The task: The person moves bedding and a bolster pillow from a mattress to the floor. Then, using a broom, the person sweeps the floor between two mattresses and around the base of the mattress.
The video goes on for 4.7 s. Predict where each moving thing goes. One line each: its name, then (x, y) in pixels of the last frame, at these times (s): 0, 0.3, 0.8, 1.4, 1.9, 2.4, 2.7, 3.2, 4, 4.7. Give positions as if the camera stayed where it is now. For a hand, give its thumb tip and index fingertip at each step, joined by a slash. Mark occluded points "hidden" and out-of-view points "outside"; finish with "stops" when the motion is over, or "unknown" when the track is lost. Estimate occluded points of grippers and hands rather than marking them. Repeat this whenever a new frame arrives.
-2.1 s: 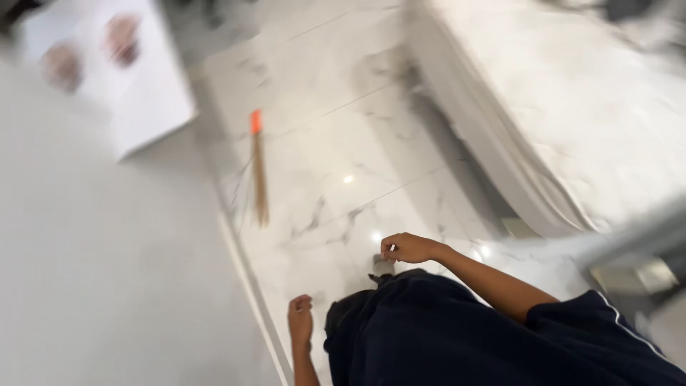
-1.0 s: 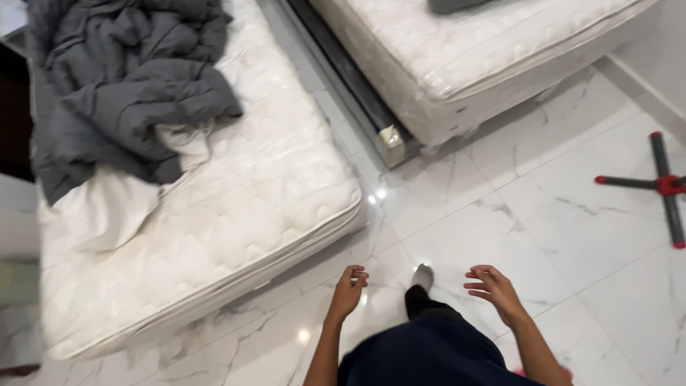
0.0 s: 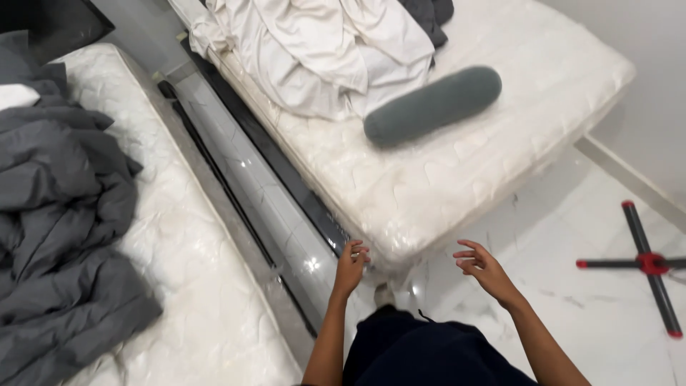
white bed sheet: (327, 51) (327, 51) (327, 51) (321, 61) (385, 56) (403, 127) (402, 135) (378, 138) (392, 125) (415, 220)
left hand: (362, 253)/(362, 245) (358, 211)/(354, 199) (389, 235)/(377, 234) (392, 272)/(383, 274) (388, 151)/(383, 159) (429, 212)/(428, 212) (436, 221)/(434, 224) (429, 254)/(424, 260) (416, 175)/(387, 188) (469, 320)/(455, 309)
right hand: (462, 264)/(459, 245) (429, 157)/(431, 123) (432, 123)/(420, 115) (379, 77)/(376, 74) (458, 150)/(464, 146) (494, 250)/(492, 245) (451, 167)/(441, 164) (389, 93)/(395, 47) (474, 193)/(457, 194) (461, 162)/(437, 128)

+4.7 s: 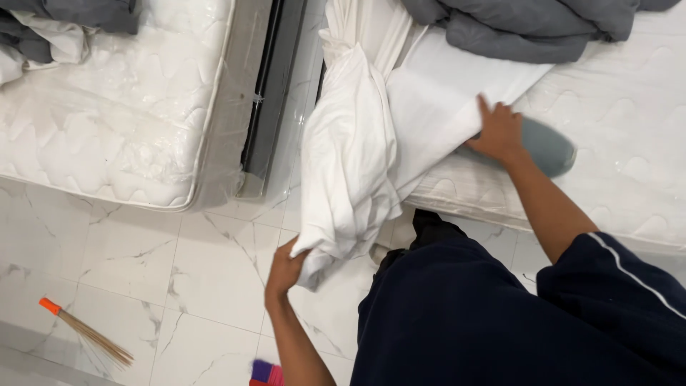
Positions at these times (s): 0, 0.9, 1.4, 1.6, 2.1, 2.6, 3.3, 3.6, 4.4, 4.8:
white bed sheet: (359, 150) (369, 135) (334, 149) stops
gray comforter: (525, 24) (498, 11) outside (488, 18) (490, 11) outside (488, 15) (504, 24) (462, 55) (380, 160)
left hand: (308, 248)/(311, 234) (340, 253)/(323, 236) (359, 150)/(333, 132) (409, 115)/(382, 87) (528, 63)/(476, 33) (478, 122)/(482, 109) (385, 207)/(371, 187) (355, 32)/outside (378, 95)/(368, 67) (312, 254)/(296, 222)
right hand: (462, 148)/(481, 97) outside (569, 25)/(583, 23) (512, 99)/(522, 88) (490, 168)/(499, 159) outside (475, 131)/(487, 129) (473, 157)/(488, 168) (533, 31)/(552, 23) (413, 143)/(413, 129)

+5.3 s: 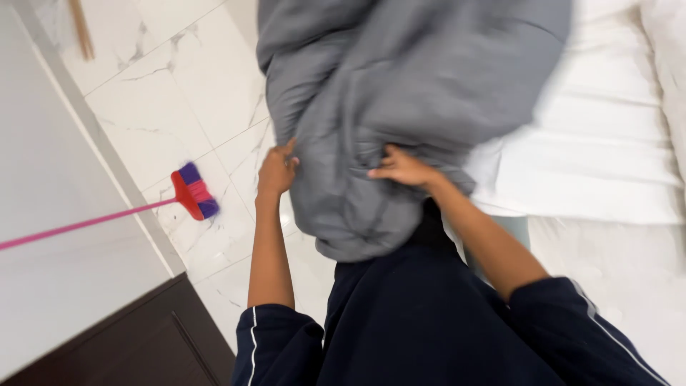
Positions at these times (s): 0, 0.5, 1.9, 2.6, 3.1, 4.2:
white bed sheet: (579, 150) (490, 125) (386, 162) (349, 202) (336, 207) (346, 137)
gray comforter: (397, 102) (332, 73) stops
gray-green bolster pillow: (506, 234) (506, 234) (476, 225) hidden hidden (387, 181)
white pillow: (667, 64) (667, 64) (506, 112) (375, 154) (372, 145) (213, 161)
white pillow: hidden hidden outside (551, 79) (537, 61) (306, 97)
left hand: (299, 157)/(294, 140) (412, 184)/(411, 163) (341, 139)/(339, 145) (318, 197)/(314, 199) (295, 195)/(300, 202) (331, 89)/(321, 97)
right hand: (371, 176)/(376, 161) (516, 157)/(552, 141) (601, 118)/(627, 126) (483, 120)/(495, 102) (557, 104)/(530, 99) (467, 223)/(467, 223)

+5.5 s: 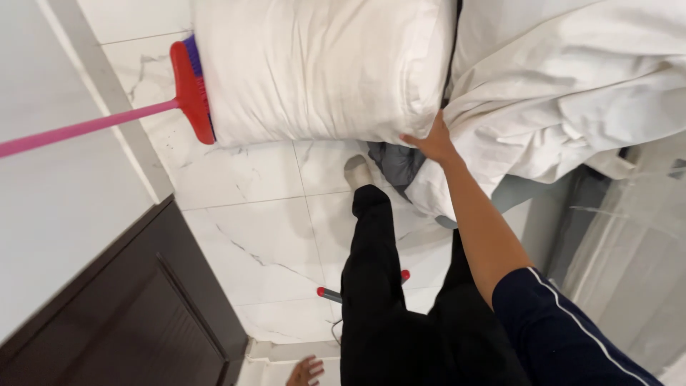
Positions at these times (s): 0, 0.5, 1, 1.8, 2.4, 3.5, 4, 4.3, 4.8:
white pillow: (316, 66) (316, 56) (659, 108) (578, 70) stops
left hand: (304, 352)/(318, 349) (308, 323)/(315, 320) (273, 312)/(282, 304) (89, 258)/(131, 232) outside unknown
right hand: (399, 137)/(438, 107) (394, 106)/(411, 119) outside (494, 223)/(495, 216) outside unknown

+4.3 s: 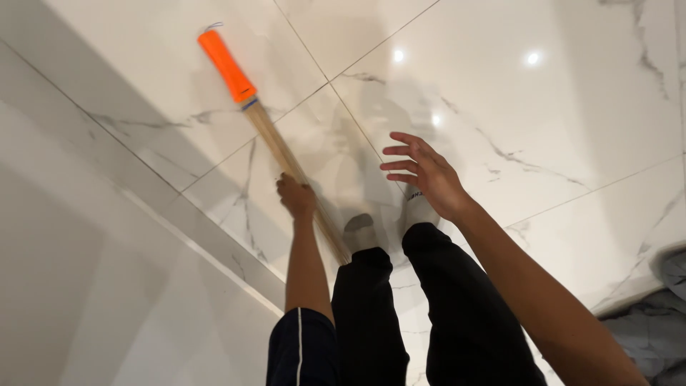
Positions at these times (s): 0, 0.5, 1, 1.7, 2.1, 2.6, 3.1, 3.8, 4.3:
stick broom with orange handle: (273, 145) (498, 311) outside outside outside outside outside outside outside
left hand: (304, 186)/(283, 174) (454, 381)/(481, 342) outside outside outside outside outside outside outside
right hand: (416, 137)/(391, 132) outside unknown

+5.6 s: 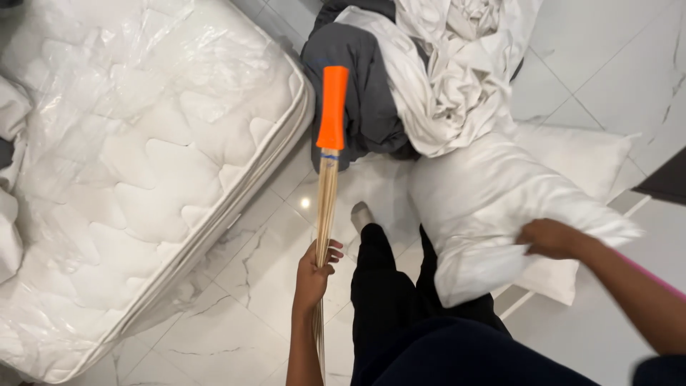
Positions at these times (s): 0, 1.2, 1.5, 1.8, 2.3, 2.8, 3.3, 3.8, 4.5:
white bed sheet: (456, 70) (474, 25) (544, 23) (542, 57) (505, 44) (505, 44) (505, 44) (505, 44) hidden
gray comforter: (359, 91) (424, 123) (491, 147) (451, 139) (431, 122) (432, 85) (432, 85) hidden hidden
white pillow: (504, 214) (586, 123) (586, 123) (586, 123) (586, 123) (586, 123) hidden hidden hidden
stick broom with orange handle: (326, 209) (282, 225) (250, 208) (221, 194) (143, 151) outside outside outside outside
left hand: (330, 272)/(339, 247) (295, 279)/(301, 254) (278, 269)/(279, 241) (235, 260)/(244, 228) (154, 232)/(167, 200) (202, 77)/(235, 53) outside outside outside
right hand: (527, 253)/(519, 243) (541, 148)/(543, 146) (578, 171)/(597, 147) (529, 176)/(549, 138) (446, 184)/(468, 156) outside outside outside outside

